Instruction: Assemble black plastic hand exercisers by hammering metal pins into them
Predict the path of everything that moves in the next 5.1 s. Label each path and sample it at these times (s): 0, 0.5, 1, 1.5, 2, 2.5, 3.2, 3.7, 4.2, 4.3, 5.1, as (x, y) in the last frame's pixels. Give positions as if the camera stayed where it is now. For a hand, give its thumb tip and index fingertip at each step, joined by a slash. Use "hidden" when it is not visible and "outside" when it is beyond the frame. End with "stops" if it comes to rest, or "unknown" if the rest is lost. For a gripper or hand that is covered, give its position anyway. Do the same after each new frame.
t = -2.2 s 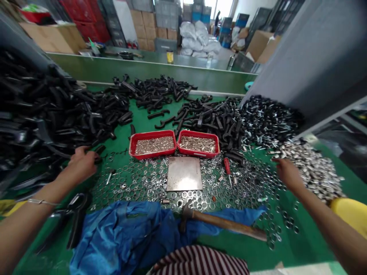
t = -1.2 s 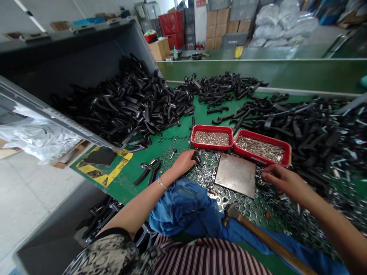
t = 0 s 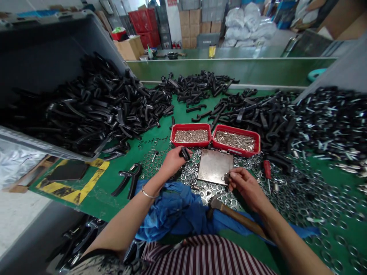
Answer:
black plastic handle with socket: (185, 154) (213, 168) (211, 169) (213, 165) (215, 163) (215, 183) (188, 149) (216, 158) (214, 163) (216, 167) (211, 167)
silver metal spring: (227, 177) (226, 167) (225, 167) (238, 161) (233, 162) (224, 165) (170, 130) (215, 154) (213, 158) (215, 161) (203, 148)
left hand: (190, 157)/(192, 154) (225, 166)/(225, 165) (222, 164)/(222, 164) (218, 169)/(220, 157) (215, 168)/(215, 157) (227, 175)/(232, 175) (176, 128)/(181, 133) (219, 153)/(219, 156) (219, 158)/(220, 159) (220, 161)/(221, 162) (216, 148)/(215, 151)
right hand: (233, 173)/(232, 173) (230, 163)/(230, 165) (226, 162)/(227, 166) (233, 163)/(234, 161) (228, 162)/(231, 160) (222, 160)/(223, 161) (188, 154)/(187, 153) (222, 157)/(219, 159) (221, 164)/(221, 167) (221, 163)/(218, 170) (291, 139)/(292, 137)

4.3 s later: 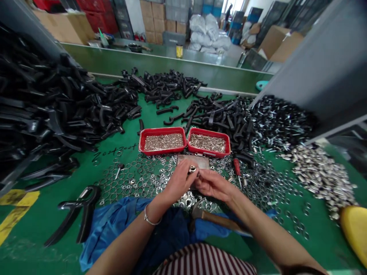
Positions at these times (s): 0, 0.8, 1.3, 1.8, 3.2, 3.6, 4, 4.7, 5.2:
black plastic handle with socket: (194, 174) (195, 173) (192, 178) (192, 188) (192, 193) (192, 199) (200, 184) (191, 173) (191, 173)
silver metal spring: (193, 168) (181, 154) (177, 157) (181, 161) (181, 176) (177, 182) (187, 174) (198, 165) (198, 165)
adjusting screw with black knob: hidden (262, 136) (195, 167) (194, 175) (195, 183) (191, 188) hidden hidden hidden
wooden-handled hammer: (222, 222) (222, 222) (222, 222) (222, 222) (222, 222) (222, 222) (220, 221) (221, 221) (239, 219)
left hand: (198, 169)/(198, 169) (192, 156)/(192, 158) (190, 159)/(189, 155) (194, 167)/(191, 163) (190, 178)/(190, 175) (187, 179)/(189, 182) (201, 174)/(199, 173) (201, 140)/(201, 142) (195, 161)/(193, 161)
right hand: (199, 172)/(196, 179) (253, 139)/(253, 138) (198, 170)/(199, 163) (195, 177)/(196, 173) (198, 187)/(194, 191) (196, 190)/(191, 201) (204, 195)/(206, 202) (213, 219)/(213, 215) (211, 215)/(209, 212)

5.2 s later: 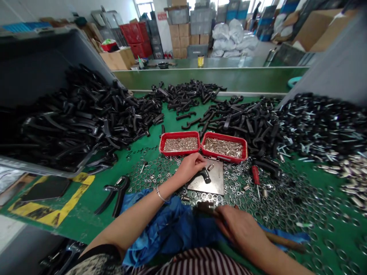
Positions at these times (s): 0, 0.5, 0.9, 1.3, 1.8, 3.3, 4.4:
black plastic handle with socket: (202, 175) (206, 177) (205, 177) (209, 185) (207, 188) (216, 201) (219, 207)
black plastic hooked handle: hidden hidden hidden hidden (163, 129) (195, 188) (192, 173)
silver metal spring: (210, 167) (210, 167) (213, 170) (216, 174) (225, 186) (218, 175) (221, 177)
wooden-handled hammer: (252, 231) (264, 211) (242, 200) (237, 197) stops
left hand: (207, 163)/(204, 163) (209, 168)/(205, 167) (211, 182)/(205, 160) (215, 198)/(205, 172) (162, 128)/(167, 127) (205, 174)/(204, 178) (199, 173)/(200, 178)
right hand: (219, 218)/(217, 215) (241, 185)/(237, 184) (221, 176)/(222, 180) (221, 178)/(219, 173) (222, 189)/(223, 191) (215, 179)/(217, 182) (217, 181)/(221, 187)

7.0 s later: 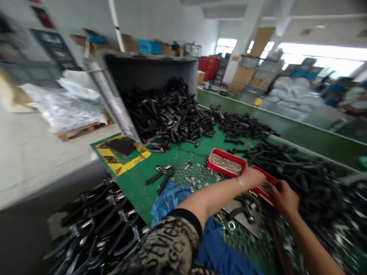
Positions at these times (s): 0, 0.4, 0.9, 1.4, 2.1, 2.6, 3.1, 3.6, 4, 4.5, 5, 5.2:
black plastic handle with socket: (240, 212) (240, 212) (240, 212) (241, 212) (247, 213) (249, 217) (231, 209) (230, 210) (232, 210) stops
black plastic hooked handle: (242, 199) (242, 199) (253, 199) (252, 199) (250, 199) (251, 200) (249, 215) stops
silver metal spring: hidden (258, 206) (258, 206) (257, 207) (259, 208) (261, 210) (243, 195) stops
adjusting screw with black knob: (251, 220) (251, 220) (251, 220) (253, 222) (252, 222) (253, 224) hidden hidden hidden hidden (230, 193) (229, 195)
wooden-handled hammer: (280, 248) (280, 248) (280, 248) outside (306, 256) outside outside stops
red-handled screwdriver: (319, 235) (319, 235) (319, 235) (319, 235) (319, 235) (319, 235) (306, 237) (295, 204) (270, 197) (259, 191) (296, 222) (267, 213)

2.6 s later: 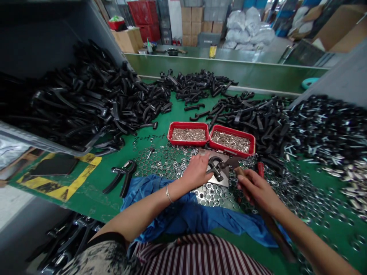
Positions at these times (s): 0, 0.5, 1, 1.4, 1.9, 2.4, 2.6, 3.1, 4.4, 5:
black plastic handle with socket: (216, 174) (201, 174) (201, 176) (202, 176) (202, 177) (203, 173) (203, 175) (201, 167) (215, 167) (195, 170)
black plastic hooked handle: (213, 160) (214, 173) (215, 175) (214, 175) (213, 176) (214, 174) (215, 175) (212, 165) (210, 154) (202, 169)
silver metal spring: (221, 165) (206, 159) (207, 159) (208, 159) (208, 159) (208, 159) (208, 160) (207, 159) hidden (201, 156)
adjusting screw with black knob: (220, 179) hidden hidden hidden hidden (196, 161) (196, 163) (196, 162) hidden hidden
wooden-handled hammer: (263, 212) (253, 215) (253, 215) (253, 215) (253, 215) (253, 215) (253, 215) (253, 215) (253, 215) (262, 225)
red-handled screwdriver: (261, 170) (259, 168) (243, 149) (225, 151) (214, 150) (252, 160) (229, 164) (237, 169) stops
left hand: (213, 173)/(212, 154) (206, 169)/(205, 160) (209, 172)/(208, 161) (209, 171)/(208, 161) (209, 170)/(207, 161) (203, 168)/(197, 161) (199, 167)/(196, 163) (205, 174)/(206, 168) (196, 162)/(197, 161) (205, 171)/(201, 154)
right hand: (237, 177)/(238, 180) (258, 172)/(265, 178) (234, 152)/(235, 152) (218, 153)/(221, 153) (210, 153)/(212, 154) (246, 164)/(251, 160) (223, 173)/(225, 171) (211, 173)/(211, 177) (213, 160)/(211, 146) (238, 188)/(231, 186)

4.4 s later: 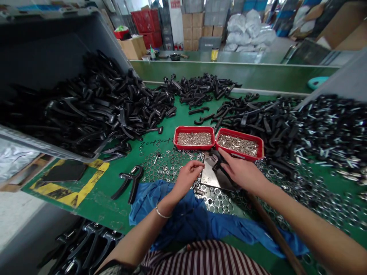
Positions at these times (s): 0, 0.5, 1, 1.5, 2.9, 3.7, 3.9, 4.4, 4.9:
black plastic handle with socket: (224, 172) (204, 175) (219, 174) (214, 181) (222, 180) (227, 190) (227, 190) (215, 169) (222, 176)
black plastic hooked handle: (218, 159) (212, 175) (228, 181) (227, 185) (227, 186) (230, 189) (230, 189) (226, 176) (205, 169)
silver metal spring: hidden (209, 160) (224, 167) (222, 168) (222, 168) (222, 168) (222, 168) (220, 167) (217, 156)
adjusting screw with black knob: hidden hidden hidden (207, 169) (207, 169) (207, 169) (207, 169) (206, 166) (224, 170)
wooden-handled hammer: (267, 222) (277, 234) (276, 229) stops
left hand: (205, 167)/(205, 165) (214, 176)/(209, 159) (231, 183)/(224, 168) (208, 187)/(209, 183) (232, 182)/(228, 159) (252, 178)/(258, 160) (230, 151)/(231, 139) (229, 188)/(219, 167) (202, 163)/(213, 165)
right hand: (222, 165)/(219, 150) (250, 194)/(242, 191) outside outside unknown

